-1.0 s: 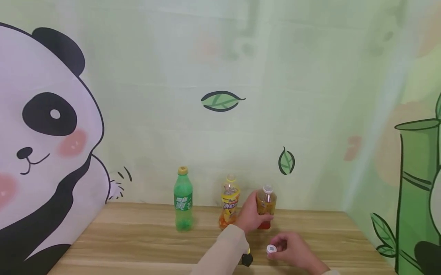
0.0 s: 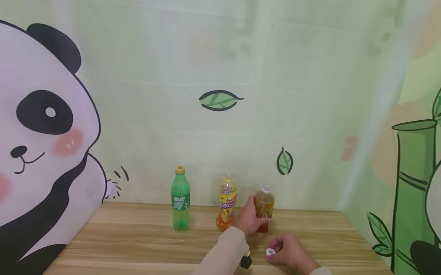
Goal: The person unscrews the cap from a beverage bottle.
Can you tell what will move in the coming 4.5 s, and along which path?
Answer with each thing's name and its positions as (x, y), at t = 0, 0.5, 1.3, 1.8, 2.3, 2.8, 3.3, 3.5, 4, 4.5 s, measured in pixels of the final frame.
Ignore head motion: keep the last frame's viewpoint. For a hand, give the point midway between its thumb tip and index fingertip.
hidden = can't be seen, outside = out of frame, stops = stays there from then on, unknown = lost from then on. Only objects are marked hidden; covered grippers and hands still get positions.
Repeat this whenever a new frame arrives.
left hand: (258, 200) (255, 205) (248, 214) (237, 220) (210, 218) (189, 210) (179, 202) (180, 199) (182, 192) (185, 190)
right hand: (263, 246) (262, 245) (257, 227) (245, 225) (228, 227) (210, 220) (199, 202) (196, 193) (185, 175) (180, 165)

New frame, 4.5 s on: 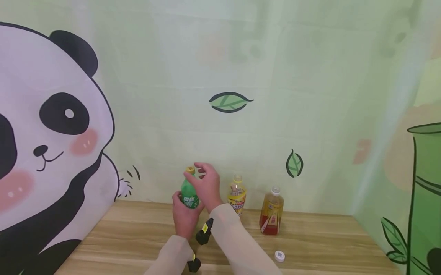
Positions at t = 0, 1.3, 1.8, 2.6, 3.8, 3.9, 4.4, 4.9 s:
green Sprite bottle: (190, 199) (190, 200) (191, 201) (193, 202) (212, 214) (215, 216) (224, 227) (234, 237)
yellow Sprite bottle cap: (191, 170) (192, 171) (193, 171) (194, 171) (214, 179) (217, 180) (227, 190) (238, 197)
left hand: (194, 191) (193, 192) (193, 192) (195, 194) (216, 204) (219, 206) (229, 216) (238, 223)
right hand: (190, 165) (187, 166) (188, 166) (188, 168) (206, 175) (208, 177) (217, 186) (226, 192)

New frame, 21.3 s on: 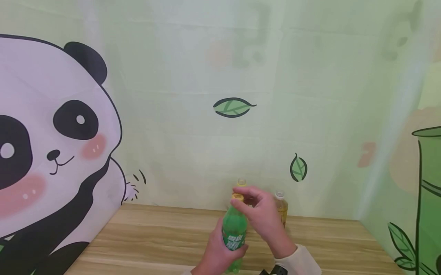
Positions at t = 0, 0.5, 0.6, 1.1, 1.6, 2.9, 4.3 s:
green Sprite bottle: (234, 236) (235, 236) (235, 236) (234, 237) (232, 236) (233, 236) (204, 207)
yellow Sprite bottle cap: (237, 198) (239, 198) (240, 198) (238, 198) (235, 197) (236, 197) (214, 227)
left hand: (238, 226) (239, 225) (240, 226) (239, 226) (237, 224) (237, 225) (208, 198)
right hand: (228, 191) (231, 192) (230, 193) (229, 191) (228, 191) (228, 191) (209, 221)

